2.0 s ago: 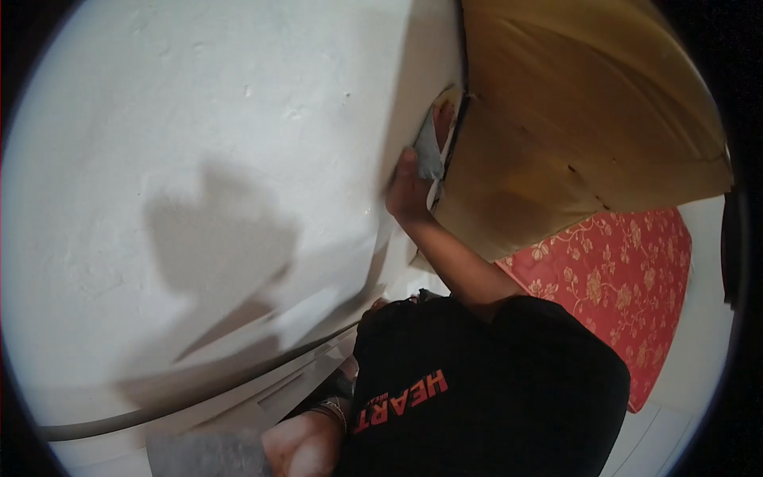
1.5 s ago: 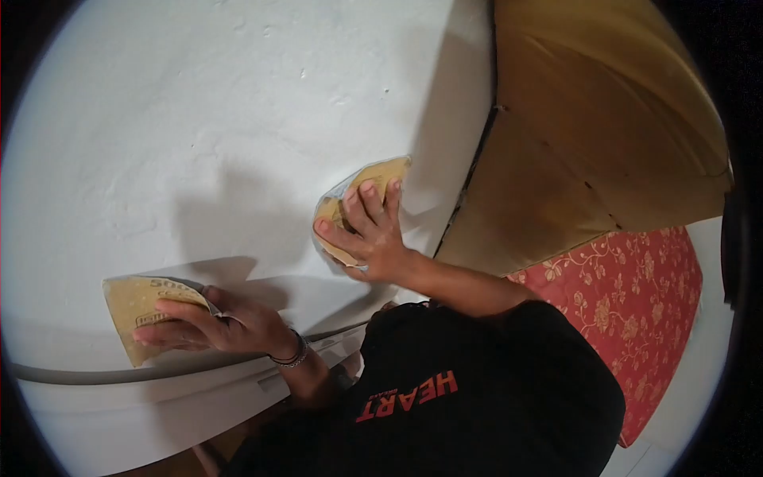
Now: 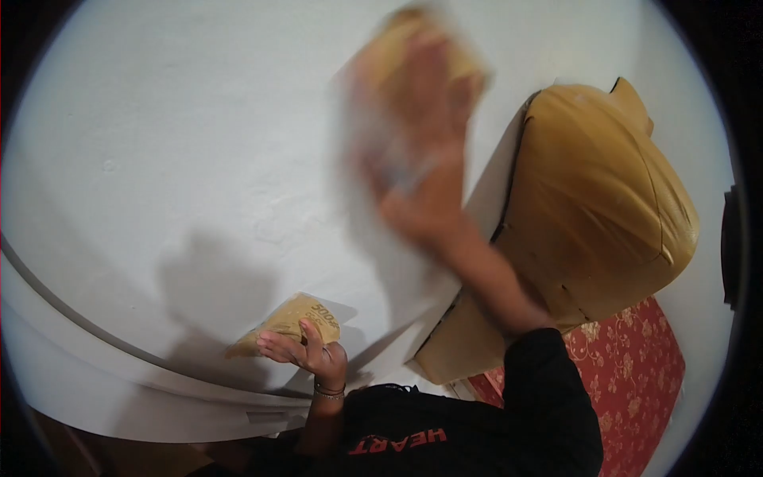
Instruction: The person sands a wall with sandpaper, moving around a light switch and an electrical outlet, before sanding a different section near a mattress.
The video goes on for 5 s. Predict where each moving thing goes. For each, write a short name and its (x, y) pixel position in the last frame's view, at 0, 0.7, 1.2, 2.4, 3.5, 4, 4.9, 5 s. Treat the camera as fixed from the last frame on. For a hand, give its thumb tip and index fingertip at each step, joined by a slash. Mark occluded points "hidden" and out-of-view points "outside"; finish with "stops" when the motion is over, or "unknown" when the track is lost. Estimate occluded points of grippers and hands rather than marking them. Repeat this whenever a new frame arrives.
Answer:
tan and gray sandpaper sheet: (411, 83) outside (247, 96) (72, 204) (85, 33) (14, 189) hidden hidden
tan and gray sandpaper sheet marked 500: (292, 324) (293, 324) (294, 324) (295, 326) (295, 320) (296, 320) (275, 318) (230, 318)
left hand: (312, 337)/(302, 312) (314, 343)/(306, 316) (317, 340)/(309, 314) (318, 337)/(313, 315) (338, 328)/(310, 311) (336, 332)/(309, 314) (303, 321)/(260, 310) (274, 322)/(230, 312)
right hand: (353, 172)/(336, 120) (317, 33)/outside (258, 146)/(205, 98) (82, 229)/(66, 207) unknown

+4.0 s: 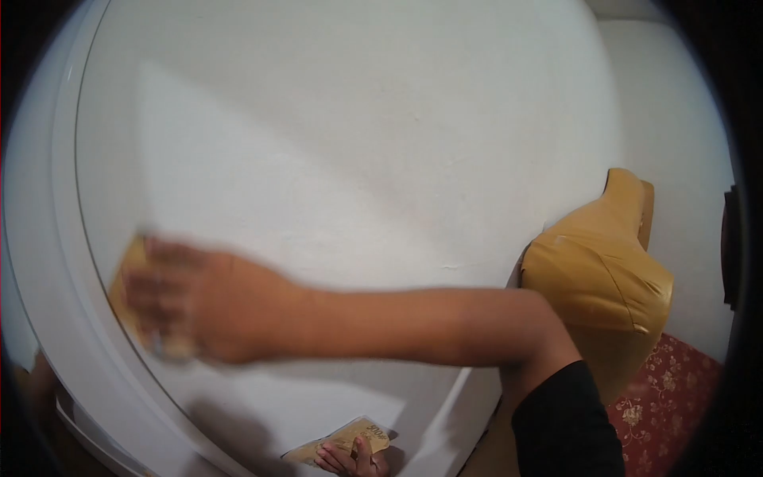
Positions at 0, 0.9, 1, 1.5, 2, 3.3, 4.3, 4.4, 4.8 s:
tan and gray sandpaper sheet: (145, 296) (274, 163) (411, 81) (538, 148) (503, 213) (505, 387) (502, 347) (502, 355) (497, 387)
tan and gray sandpaper sheet marked 500: (343, 442) (327, 438) (291, 434) (272, 451) (283, 452) (302, 469) (295, 468) stops
left hand: (377, 453)/(354, 439) (350, 443)/(316, 431) (328, 441)/(292, 429) (302, 452)/(266, 443) (310, 456)/(279, 442) (325, 468)/(298, 458) (316, 467)/(299, 457) stops
right hand: (170, 318)/(144, 307) (293, 206)/(282, 163) (389, 104)/(398, 76) (502, 165)/(519, 155) (466, 259)/(495, 220) (482, 398)/(492, 390) (489, 370)/(504, 342) (490, 374)/(504, 348) (479, 402)/(499, 380)

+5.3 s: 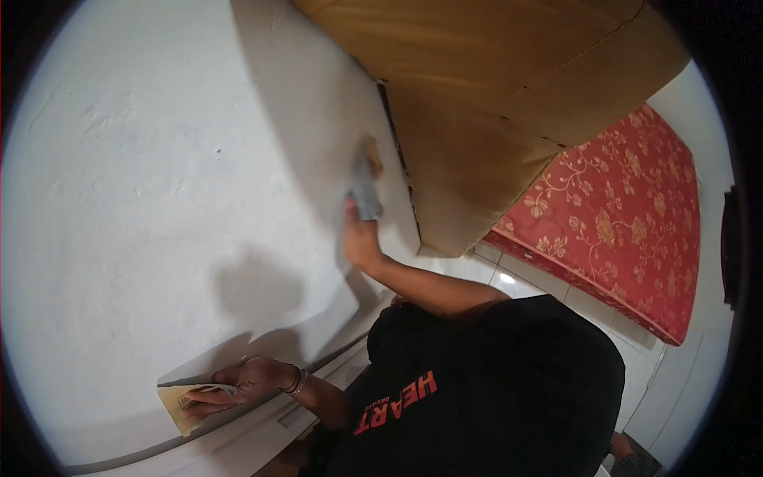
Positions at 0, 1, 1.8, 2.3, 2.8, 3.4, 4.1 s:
tan and gray sandpaper sheet: (366, 179) (354, 231) (222, 180) (175, 228) (195, 228) (304, 112) (284, 202)
left hand: (209, 379)/(185, 391) (210, 382)/(184, 393) (212, 387)/(184, 398) (217, 397)/(185, 405) (218, 376)/(185, 389) (221, 384)/(185, 401) (226, 376)/(191, 389)
right hand: (348, 203)/(352, 187) (336, 253)/(337, 216) (240, 263)/(206, 209) (213, 313)/(176, 251) (222, 301)/(187, 244) (288, 168)/(298, 110) (280, 218)/(254, 186)

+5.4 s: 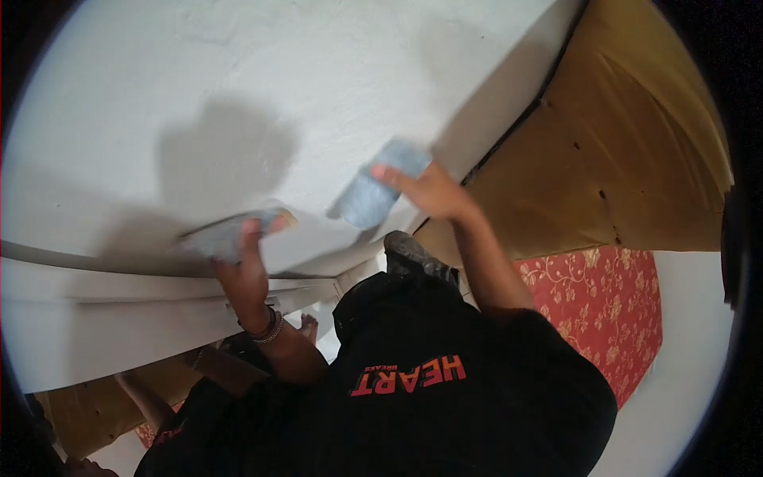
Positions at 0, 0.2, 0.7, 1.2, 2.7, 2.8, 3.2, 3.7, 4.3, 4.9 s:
tan and gray sandpaper sheet: (381, 182) (338, 203) (356, 195) (333, 213) (360, 190) (355, 214) (358, 198) (367, 195) (369, 206) (406, 155)
tan and gray sandpaper sheet marked 500: (232, 234) (242, 236) (280, 236) (249, 242) (232, 238) (217, 242) (225, 243) (225, 224) (246, 220) (279, 227)
left hand: (264, 224)/(266, 221) (255, 226)/(257, 218) (284, 229)/(276, 224) (249, 237)/(248, 233) (227, 233)/(248, 246) (208, 238)/(235, 249) (211, 246)/(226, 243) (207, 228)/(234, 229) (244, 221)/(247, 221) (272, 226)/(266, 225)
right hand: (372, 179)/(371, 181) (337, 200)/(337, 197) (352, 192)/(350, 192) (332, 207)/(334, 206) (366, 179)/(361, 181) (356, 204)/(355, 204) (367, 187)/(366, 188) (369, 183)/(372, 184) (365, 198)/(372, 202) (389, 153)/(390, 156)

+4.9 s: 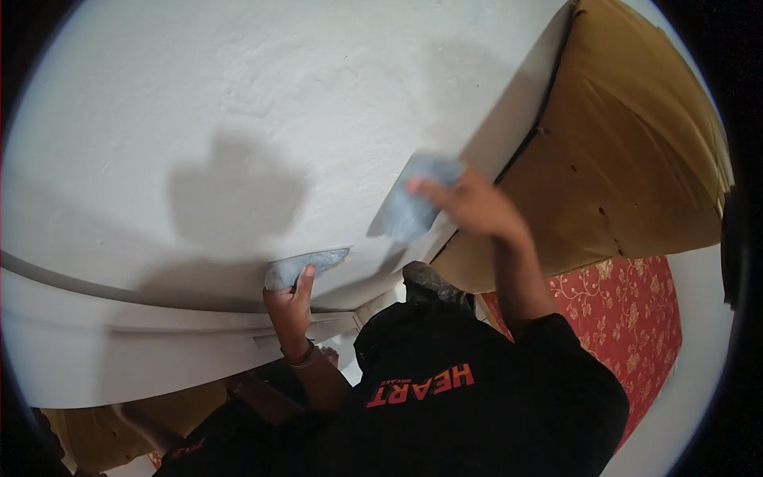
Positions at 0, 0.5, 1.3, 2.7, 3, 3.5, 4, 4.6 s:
tan and gray sandpaper sheet: (417, 197) (433, 182) (375, 229) (377, 222) (391, 171) (373, 197) (376, 209) (422, 94)
tan and gray sandpaper sheet marked 500: (304, 266) (297, 263) (245, 273) (230, 282) (305, 257) (288, 263) (270, 266) (146, 259)
left hand: (298, 265)/(292, 264) (294, 264)/(281, 256) (238, 280)/(254, 269) (216, 289)/(240, 281) (294, 256)/(296, 252) (273, 258)/(287, 266) (267, 262)/(273, 269) (213, 264)/(157, 251)
right hand: (403, 197)/(404, 198) (424, 170)/(420, 177) (373, 219)/(375, 217) (369, 207)/(382, 209) (380, 159)/(385, 173) (364, 184)/(374, 186) (378, 186)/(378, 178) (381, 157)/(393, 86)

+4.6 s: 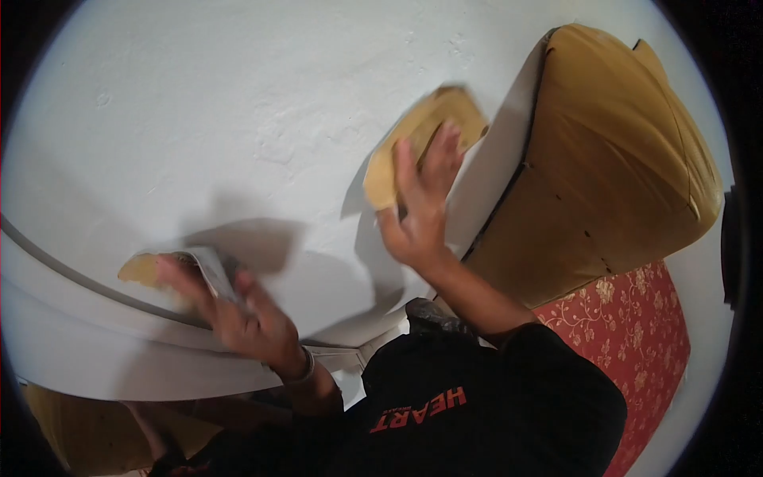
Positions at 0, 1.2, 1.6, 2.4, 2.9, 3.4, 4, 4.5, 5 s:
tan and gray sandpaper sheet: (417, 143) (392, 104) (401, 83) (399, 121) (406, 107) (424, 86) (362, 212) (217, 213) (131, 285)
tan and gray sandpaper sheet marked 500: (179, 272) (188, 267) (203, 299) (202, 289) (196, 296) (172, 310) (244, 283) (207, 310) (231, 321)
left hand: (240, 282)/(188, 267) (219, 266)/(200, 236) (237, 284)/(196, 287) (248, 280)/(193, 288) (227, 281)/(178, 293) (208, 288)/(174, 297) (283, 271)/(226, 285) (245, 291)/(214, 300) (248, 307)/(235, 307)
right hand: (384, 197)/(393, 137) (355, 183)/(348, 117) (348, 172)/(345, 117) (364, 203)/(355, 148) (362, 194)/(365, 123) (361, 169)/(366, 102) (362, 246)/(346, 214) (271, 209)/(215, 203) (132, 265)/(120, 272)

